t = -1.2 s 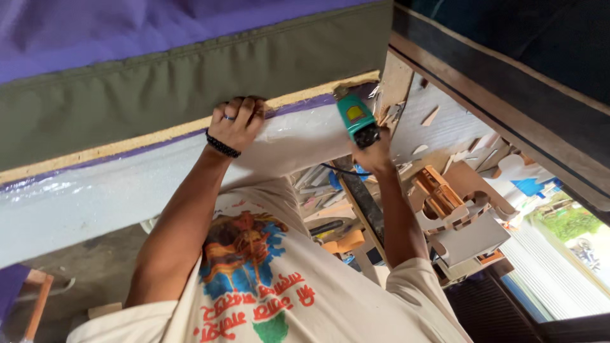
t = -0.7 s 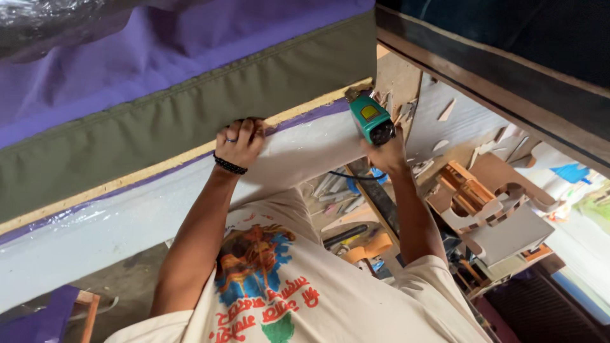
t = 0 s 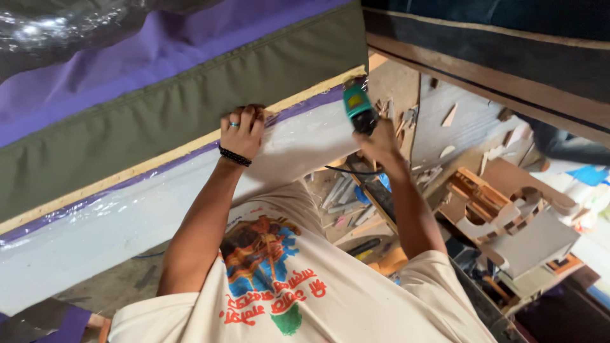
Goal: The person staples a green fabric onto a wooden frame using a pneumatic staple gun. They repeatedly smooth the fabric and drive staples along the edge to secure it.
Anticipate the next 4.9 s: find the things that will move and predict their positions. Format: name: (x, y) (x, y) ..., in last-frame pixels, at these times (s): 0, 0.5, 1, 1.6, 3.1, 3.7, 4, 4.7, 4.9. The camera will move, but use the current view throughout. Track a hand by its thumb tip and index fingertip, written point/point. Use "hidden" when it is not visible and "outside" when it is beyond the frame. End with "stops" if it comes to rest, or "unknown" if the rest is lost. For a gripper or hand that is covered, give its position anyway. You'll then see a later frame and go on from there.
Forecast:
teal pneumatic staple gun: (359, 106) (330, 139) (333, 131) (313, 129) (241, 149) (231, 158) (210, 170) (159, 183) (155, 180)
left hand: (257, 116)/(258, 109) (247, 127)/(252, 115) (252, 131)/(248, 124) (239, 131)/(238, 120) (251, 181)/(250, 174) (246, 185)/(246, 175) (219, 198)/(219, 188) (160, 222)/(159, 207) (147, 223)/(150, 209)
right hand: (356, 134)/(364, 125) (329, 155)/(337, 147) (320, 143)/(324, 135) (306, 152)/(313, 153) (273, 182)/(269, 166) (259, 183)/(261, 174) (240, 199)/(239, 188) (197, 212)/(196, 196) (195, 207)/(193, 192)

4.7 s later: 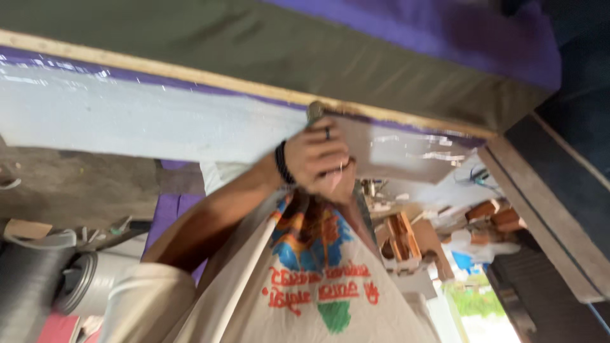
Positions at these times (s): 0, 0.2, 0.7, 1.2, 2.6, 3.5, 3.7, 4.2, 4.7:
teal pneumatic staple gun: (318, 120) (319, 116) (346, 170) (370, 177) (341, 151) (358, 95) (348, 33) outside outside
green and purple fabric cover: (305, 46) (305, 46) (305, 46) outside outside outside outside outside (246, 16)
left hand: (336, 171)/(342, 156) (333, 167)/(342, 156) (292, 150)/(288, 128) outside (299, 34)/(304, 21) (178, 14)/outside outside outside outside
right hand: (308, 159)/(317, 145) (305, 153)/(313, 138) (349, 187)/(363, 154) (359, 194)/(381, 170) (331, 167)/(350, 149) (355, 119)/(371, 84) (345, 71)/(340, 31) outside outside

